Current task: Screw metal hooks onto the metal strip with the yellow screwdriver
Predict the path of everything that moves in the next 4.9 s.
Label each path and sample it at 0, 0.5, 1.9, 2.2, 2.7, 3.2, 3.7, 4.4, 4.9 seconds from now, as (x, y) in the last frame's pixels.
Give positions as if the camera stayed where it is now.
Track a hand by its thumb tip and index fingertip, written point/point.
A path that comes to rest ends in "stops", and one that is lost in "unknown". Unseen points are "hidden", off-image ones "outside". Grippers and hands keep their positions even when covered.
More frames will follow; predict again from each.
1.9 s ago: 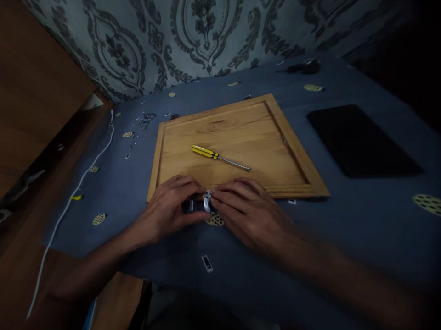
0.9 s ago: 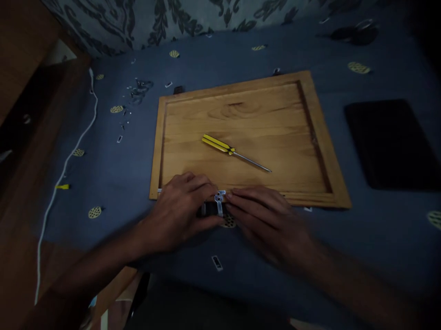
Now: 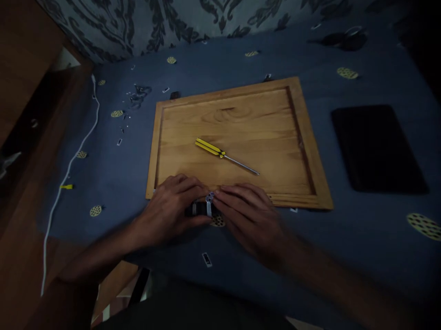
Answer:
left hand: (213, 219)/(210, 198) (216, 220)/(210, 200) (216, 221)/(212, 198) (216, 220)/(212, 198) (216, 219)/(211, 200) (206, 228)/(203, 191) (214, 227)/(208, 198) (212, 218)/(206, 199) (212, 221)/(204, 198)

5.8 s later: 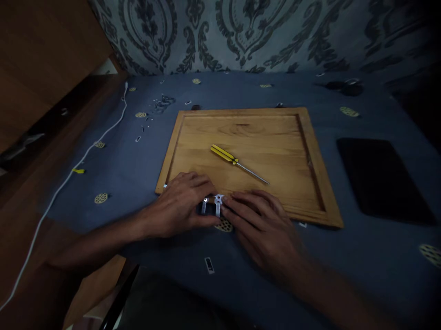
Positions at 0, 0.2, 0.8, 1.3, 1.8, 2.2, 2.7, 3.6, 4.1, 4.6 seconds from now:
left hand: (220, 221)/(214, 201) (220, 220)/(214, 201) (225, 222)/(219, 199) stops

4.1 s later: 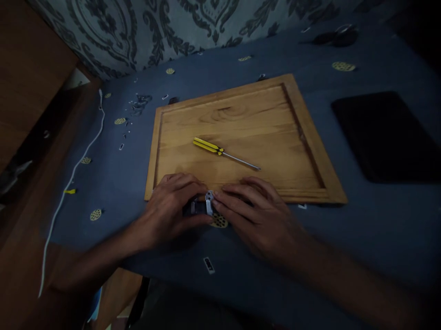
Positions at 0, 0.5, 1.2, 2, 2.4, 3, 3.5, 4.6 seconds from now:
metal strip with hooks: (190, 200) (191, 200) (190, 199) (192, 198) (192, 199) (185, 198) (187, 200) (183, 195)
left hand: (217, 219)/(209, 196) (216, 219)/(208, 196) (218, 217)/(208, 196) (218, 214)/(206, 198) (217, 216)/(207, 198) (208, 219)/(202, 190) (210, 217)/(206, 195) (187, 179)/(188, 185)

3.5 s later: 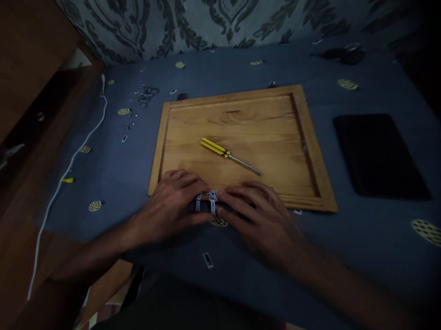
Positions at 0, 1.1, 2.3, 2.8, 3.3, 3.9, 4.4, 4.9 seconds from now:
left hand: (214, 216)/(211, 195) (197, 178)/(197, 184) (194, 174)/(198, 175) (194, 175)/(198, 175) (194, 176)/(198, 177) (221, 218)/(213, 192) (221, 216)/(213, 195) (221, 216)/(212, 196)

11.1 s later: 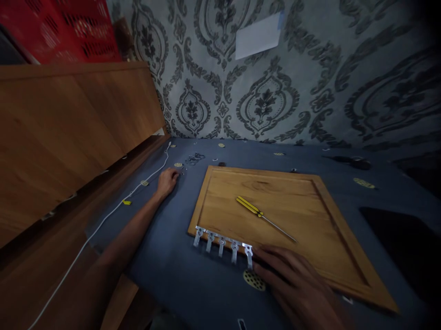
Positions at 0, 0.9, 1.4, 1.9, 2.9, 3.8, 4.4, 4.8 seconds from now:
small screw: hidden hidden (184, 178) (257, 225) (254, 248) (256, 250) hidden hidden

